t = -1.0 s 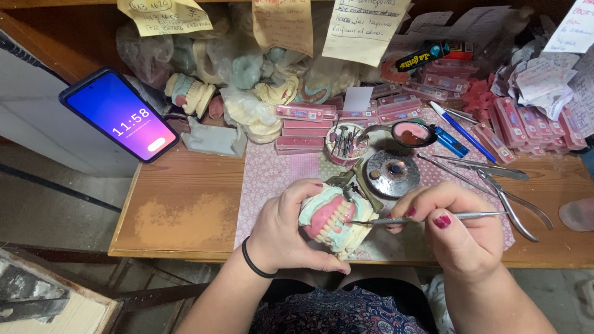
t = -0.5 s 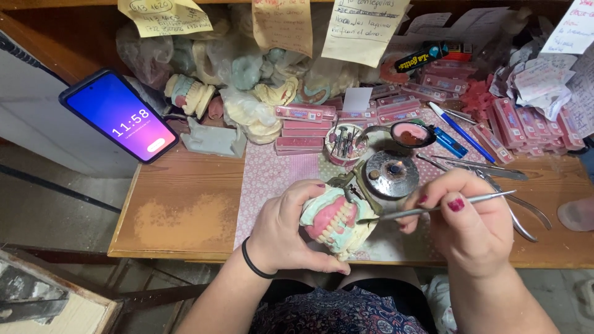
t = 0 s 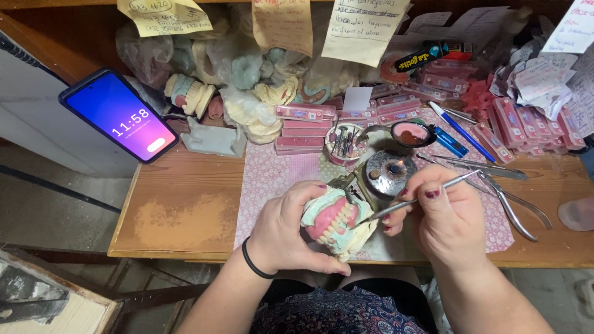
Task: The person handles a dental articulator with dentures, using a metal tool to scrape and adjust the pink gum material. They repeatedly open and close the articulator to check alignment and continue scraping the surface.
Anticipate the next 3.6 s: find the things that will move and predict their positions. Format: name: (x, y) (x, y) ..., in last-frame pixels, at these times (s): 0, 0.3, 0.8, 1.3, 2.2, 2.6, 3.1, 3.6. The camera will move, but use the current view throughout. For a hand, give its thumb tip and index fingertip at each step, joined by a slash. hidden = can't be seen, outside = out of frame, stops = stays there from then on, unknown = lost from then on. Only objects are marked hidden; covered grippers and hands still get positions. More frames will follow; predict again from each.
metal wax carving tool: (417, 199) (416, 197) (420, 192) (416, 193) (413, 192) (412, 193) (496, 149) (498, 159)
left hand: (344, 273)/(321, 191) (344, 273)/(322, 191) (344, 274)/(322, 191) (343, 274)/(321, 191) (342, 274)/(320, 191) (342, 276)/(319, 191) (340, 274)/(314, 189) (340, 269)/(308, 186)
right hand: (428, 183)/(408, 194) (423, 179)/(406, 194) (425, 173)/(410, 189) (429, 173)/(411, 186) (432, 169)/(413, 184) (427, 173)/(408, 186) (505, 135)/(487, 141) (507, 155)/(485, 152)

